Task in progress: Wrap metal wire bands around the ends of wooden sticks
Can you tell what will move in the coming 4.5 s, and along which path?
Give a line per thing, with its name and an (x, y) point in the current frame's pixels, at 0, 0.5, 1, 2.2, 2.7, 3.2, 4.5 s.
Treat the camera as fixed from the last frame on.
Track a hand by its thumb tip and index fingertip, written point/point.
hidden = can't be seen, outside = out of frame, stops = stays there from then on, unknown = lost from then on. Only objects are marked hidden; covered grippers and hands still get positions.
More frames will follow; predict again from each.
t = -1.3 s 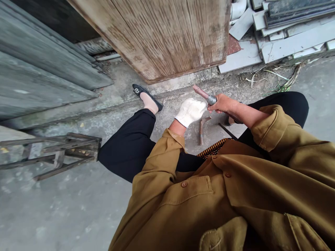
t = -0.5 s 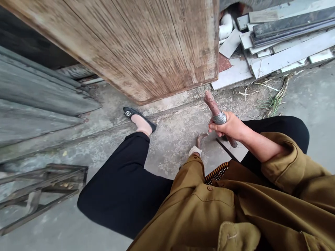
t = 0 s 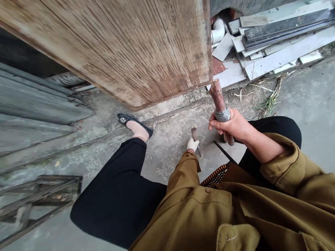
reddish-brown wooden stick with wire band: (224, 119) (229, 111) (252, 127) (257, 125) (247, 120) (220, 122) (226, 96)
curved light-brown wooden stick with wire band: (196, 141) (167, 95) (144, 104) (112, 95) (145, 111) hidden hidden
left hand: (203, 138)/(198, 140) (183, 113)/(186, 104) (158, 118)/(169, 102) (111, 98)/(128, 86) (144, 108)/(153, 106) (182, 120)/(186, 120) (189, 99)/(194, 97)
right hand: (207, 124)/(212, 123) (215, 111)/(218, 109) (244, 134)/(243, 126) (250, 128)/(245, 120) (233, 116)/(234, 114) (207, 116)/(209, 118) (209, 94)/(213, 93)

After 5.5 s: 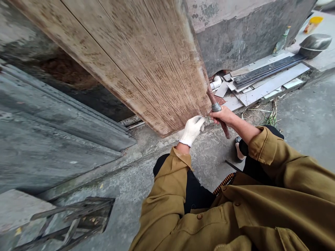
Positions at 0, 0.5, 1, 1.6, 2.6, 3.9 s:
reddish-brown wooden stick with wire band: (218, 113) (242, 99) (226, 117) (223, 120) (220, 121) (219, 119)
left hand: (205, 119)/(206, 123) (182, 121)/(184, 117) (190, 120)/(192, 111) (206, 123)/(208, 123) (211, 124)/(211, 120) (209, 123)/(209, 120)
right hand: (209, 115)/(212, 114) (232, 98)/(236, 98) (217, 124)/(220, 122) (216, 126)/(212, 121) (211, 126)/(214, 126) (209, 124)/(212, 122)

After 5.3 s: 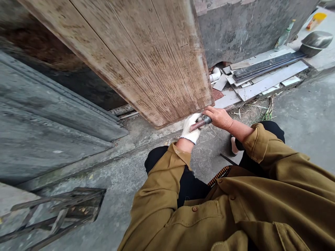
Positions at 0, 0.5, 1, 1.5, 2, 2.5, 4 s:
reddish-brown wooden stick with wire band: (208, 119) (208, 117) (212, 116) (217, 114) (213, 114) (216, 114) (209, 119)
right hand: (208, 116)/(202, 114) (210, 116)/(206, 112) (210, 121)/(210, 119) (211, 121)/(209, 119) (205, 117)/(207, 115) (206, 114)/(210, 114) (207, 118)/(207, 118)

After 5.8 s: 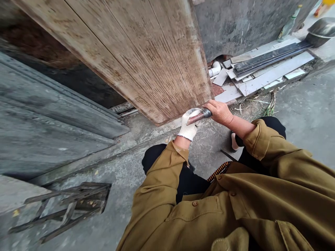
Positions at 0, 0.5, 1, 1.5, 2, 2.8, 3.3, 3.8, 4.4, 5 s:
reddish-brown wooden stick with wire band: (208, 113) (207, 115) (214, 112) (208, 116) (212, 111) (214, 116) (208, 119) (209, 112) (216, 112) (217, 109)
left hand: (200, 109)/(199, 112) (200, 108)/(197, 111) (202, 111)/(201, 110) (204, 111)/(200, 114) (203, 114)/(202, 113) (202, 116)/(202, 113) (199, 113)/(198, 113) (202, 111)/(199, 114) (203, 116)/(203, 114) (200, 112)/(207, 120)
right hand: (208, 109)/(204, 109) (207, 109)/(204, 110) (205, 113)/(208, 112) (208, 113)/(204, 113) (206, 114)/(209, 112) (205, 117)/(208, 116) (206, 118)/(203, 118) (207, 115)/(207, 114) (204, 114)/(207, 114) (209, 117)/(211, 115)

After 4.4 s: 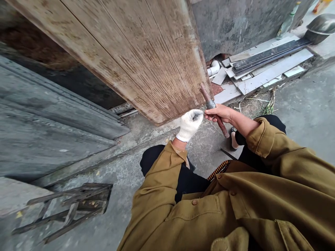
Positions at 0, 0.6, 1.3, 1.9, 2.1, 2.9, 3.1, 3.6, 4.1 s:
left hand: (202, 115)/(202, 114) (199, 112)/(206, 119) (207, 122)/(206, 124) (201, 118)/(203, 120) (204, 121)/(204, 120) (202, 117)/(201, 115) (201, 119)/(202, 119) (199, 121)/(199, 122) (201, 116)/(202, 118)
right hand: (203, 113)/(206, 113) (208, 116)/(210, 114) (207, 120)/(210, 118) (207, 118)/(207, 115) (205, 119)/(206, 116) (205, 116)/(208, 115) (205, 116)/(207, 115) (207, 120)/(207, 118) (206, 116)/(207, 115)

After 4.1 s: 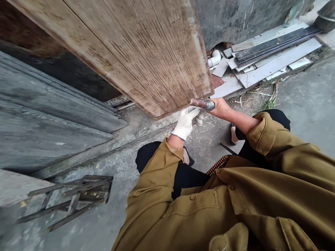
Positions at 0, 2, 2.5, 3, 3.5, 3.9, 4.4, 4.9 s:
reddish-brown wooden stick with wire band: (211, 105) (211, 109) (211, 110) (211, 112) (212, 112) (212, 112) (212, 118) (211, 119)
left hand: (201, 109)/(202, 112) (205, 120)/(204, 120) (199, 116)/(203, 121) (203, 121)/(204, 121) (202, 120)/(202, 122) (201, 117)/(202, 119) (205, 125)/(207, 130) unknown
right hand: (206, 110)/(207, 109) (206, 117)/(204, 114) (206, 118)/(206, 114) (206, 120)/(202, 118) unknown

